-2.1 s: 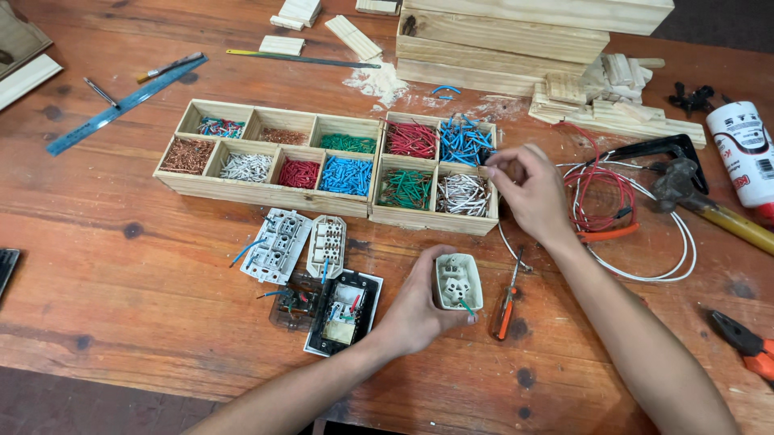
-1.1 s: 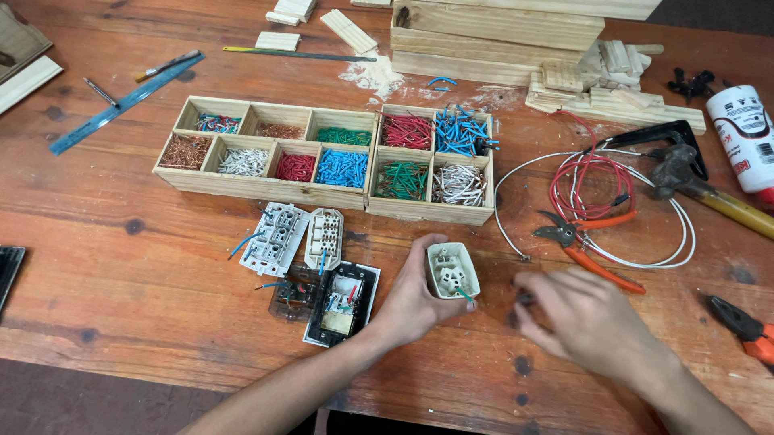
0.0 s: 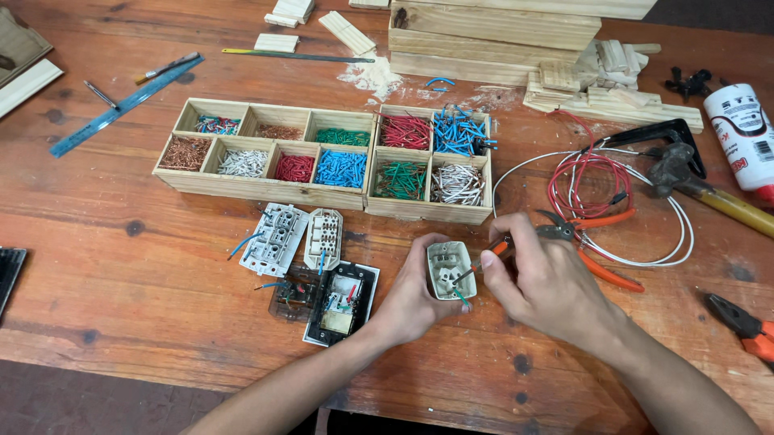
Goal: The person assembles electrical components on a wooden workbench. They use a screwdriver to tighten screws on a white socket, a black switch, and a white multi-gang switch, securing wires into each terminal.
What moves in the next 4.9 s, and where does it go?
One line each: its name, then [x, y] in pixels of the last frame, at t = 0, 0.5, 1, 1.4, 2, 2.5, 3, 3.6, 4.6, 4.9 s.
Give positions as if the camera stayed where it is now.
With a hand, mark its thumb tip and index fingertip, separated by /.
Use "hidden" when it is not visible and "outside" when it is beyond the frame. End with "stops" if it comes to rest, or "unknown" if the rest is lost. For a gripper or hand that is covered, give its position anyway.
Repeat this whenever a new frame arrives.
right hand: [490, 260]/[492, 239] [466, 254]/[489, 242] [484, 259]/[481, 247] [464, 260]/[480, 251] [473, 265]/[484, 250] [481, 276]/[473, 254] [486, 285]/[488, 270] [482, 278]/[483, 253] [463, 265]/[480, 247] [471, 278]/[473, 250]

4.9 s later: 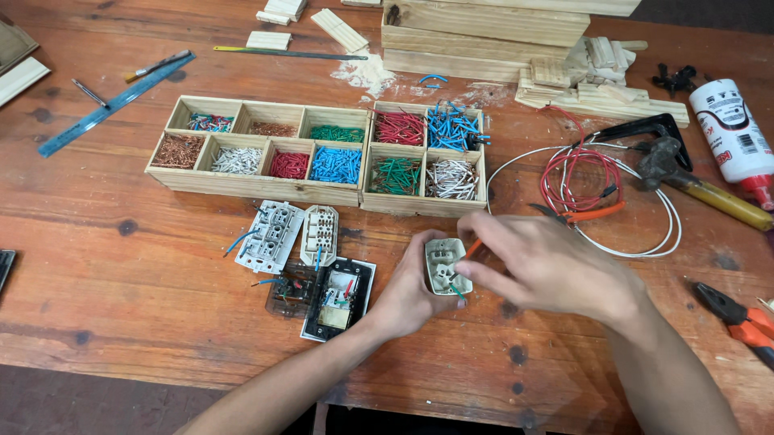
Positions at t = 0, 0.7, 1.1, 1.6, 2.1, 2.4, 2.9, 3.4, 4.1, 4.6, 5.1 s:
white socket box: [447, 267] [449, 267] [449, 264] [449, 265] [449, 269] [450, 270] [453, 274] [452, 280] [450, 289] [395, 242] [359, 233]
orange-handled screwdriver: [472, 251] [516, 222] [476, 253] [478, 259] stops
short green wire: [458, 292] [458, 291] [459, 290] [459, 289] [459, 287] [461, 288] [464, 271] [399, 186] hidden hidden hidden
left hand: [464, 305]/[443, 238] [467, 305]/[445, 242] [472, 303]/[448, 233] [469, 299]/[446, 238] [472, 304]/[448, 241] [471, 308]/[448, 242] [472, 316]/[453, 244] [470, 317]/[450, 251] [456, 322]/[447, 251] [359, 252]/[362, 211] [325, 242]/[335, 226]
right hand: [465, 270]/[467, 243] [522, 237]/[513, 216] [484, 262]/[478, 244] [468, 312]/[461, 287] [467, 292]/[469, 289] [469, 284]/[473, 288] [466, 269]/[461, 263] [406, 190]/[406, 188] [463, 324]/[452, 249] [406, 277]/[401, 211] [367, 265]/[368, 204]

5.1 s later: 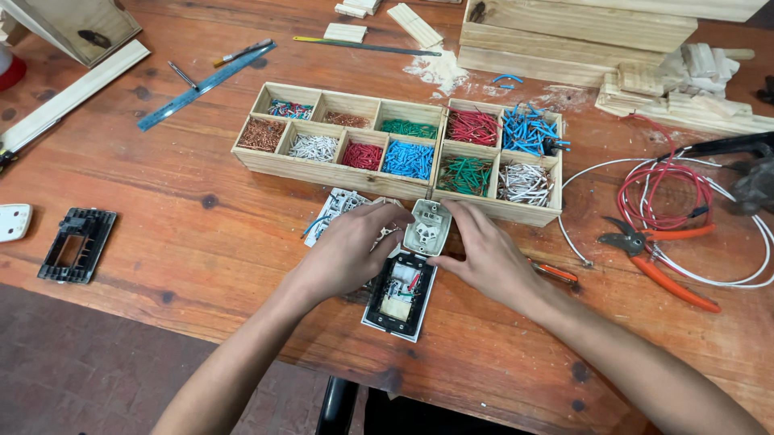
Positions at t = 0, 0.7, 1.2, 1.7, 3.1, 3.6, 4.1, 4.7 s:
orange-handled screwdriver: [536, 265] [536, 265] [536, 265] [536, 265] [563, 261] [558, 270] [553, 275] [546, 282]
black switch with white plate: [400, 295] [400, 295] [484, 294] [504, 278] [493, 275] [490, 277] [486, 281] [486, 285]
short red wire: [415, 280] [413, 279] [506, 281] [526, 263] [509, 258] [508, 261] [503, 265] [506, 269]
left hand: [401, 234]/[410, 219] [414, 239]/[421, 232] [470, 244]/[486, 229] [510, 240]/[519, 239] [500, 232]/[512, 241] [502, 236]/[512, 246] [502, 242]/[509, 249] [498, 242]/[509, 262]
right hand: [433, 261]/[440, 200] [404, 348]/[424, 264] [499, 352]/[523, 286] [528, 338]/[557, 244] [619, 252]/[599, 249] [609, 249]/[588, 268] [603, 259]/[587, 272] [584, 285]/[570, 267]

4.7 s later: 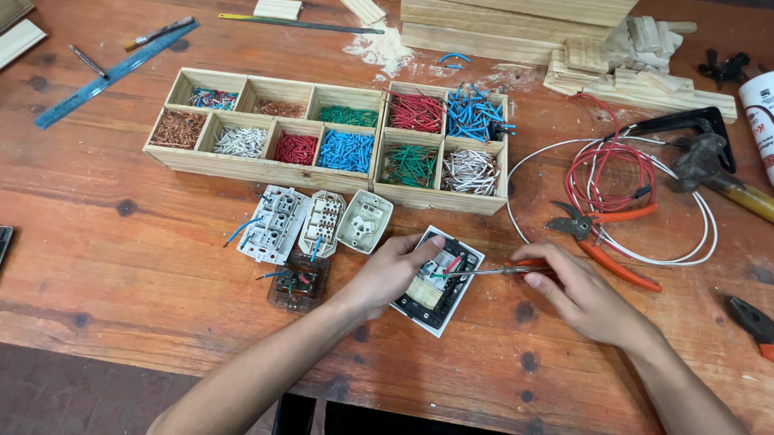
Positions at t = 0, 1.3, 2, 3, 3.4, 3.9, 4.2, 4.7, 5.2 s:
orange-handled screwdriver: [499, 271] [498, 278] [505, 278] [500, 284] [499, 282] [507, 281] [512, 290] [509, 299] [509, 299]
short red wire: [453, 263] [452, 268] [455, 273] [451, 272] [448, 261] [452, 268] [457, 275] [456, 285] [452, 278]
left hand: [442, 237]/[455, 256] [444, 242]/[454, 263] [446, 242]/[454, 261] [444, 241]/[453, 258] [446, 240]/[452, 247] [442, 236]/[452, 251] [448, 241]/[455, 256] [451, 253]/[456, 266] [449, 248]/[455, 265]
right hand: [531, 275]/[518, 256] [514, 290]/[511, 272] [521, 286]/[514, 271] [514, 291]/[511, 281] [504, 292]/[505, 281] [521, 285]/[513, 279] [529, 282]/[512, 301] [521, 292]/[541, 314] [516, 289]/[535, 321]

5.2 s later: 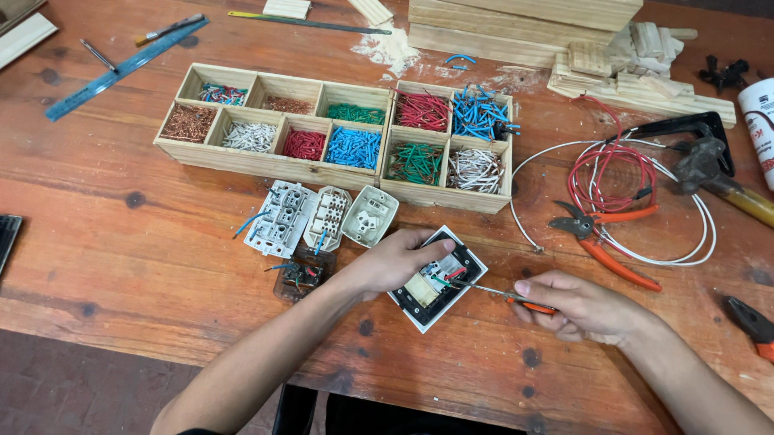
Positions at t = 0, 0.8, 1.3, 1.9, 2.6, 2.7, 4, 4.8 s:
orange-handled screwdriver: [510, 296] [500, 291] [501, 286] [505, 293] [506, 296] [506, 291] [510, 270] [502, 238]
short red wire: [456, 273] [453, 267] [453, 270] [455, 272] [453, 266] [454, 266] [457, 259] [460, 257]
right hand: [518, 285]/[536, 317] [511, 292]/[514, 316] [513, 299]/[512, 287] [518, 308]/[516, 293] [536, 290]/[521, 292] [533, 284]/[523, 290] [523, 285]/[517, 266] [460, 252]/[455, 241]

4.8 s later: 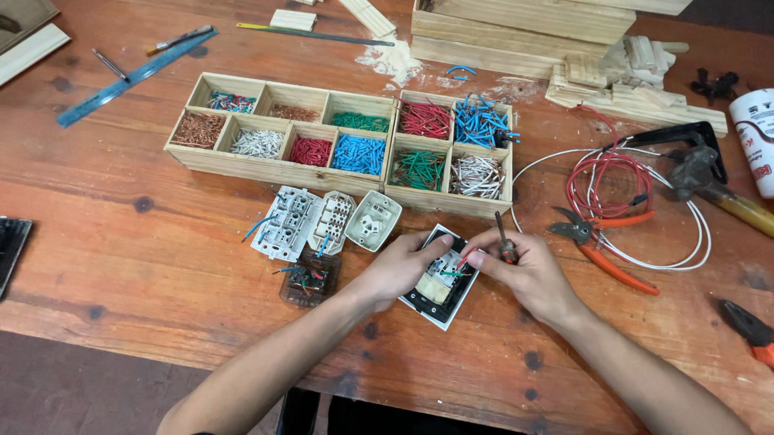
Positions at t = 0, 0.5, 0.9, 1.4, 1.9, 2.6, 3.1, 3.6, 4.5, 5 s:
orange-handled screwdriver: [504, 240] [512, 159] [470, 99] [490, 140] [548, 233] [552, 228] [521, 222] [491, 223] [442, 243] [448, 240]
black switch with white plate: [440, 277] [444, 275] [445, 273] [441, 268] [452, 262] [466, 276] [478, 282] [476, 284] [487, 277] [507, 276]
short red wire: [463, 260] [467, 180] [438, 126] hidden hidden hidden hidden hidden hidden hidden
left hand: [454, 238]/[459, 251] [456, 235]/[463, 247] [455, 233]/[462, 246] [450, 225]/[460, 237] [442, 237]/[447, 232] [464, 257]/[464, 241] [473, 265]/[463, 227] [471, 251]/[464, 219] [437, 240]/[445, 239] [439, 227]/[433, 228]
right hand: [463, 255]/[458, 244] [476, 172]/[465, 166] [446, 123]/[437, 115] [485, 154]/[478, 147] [550, 259]/[545, 263] [547, 240]/[526, 233] [514, 229]/[505, 212] [483, 232]/[474, 214] [490, 318]/[489, 240] [510, 323]/[508, 239]

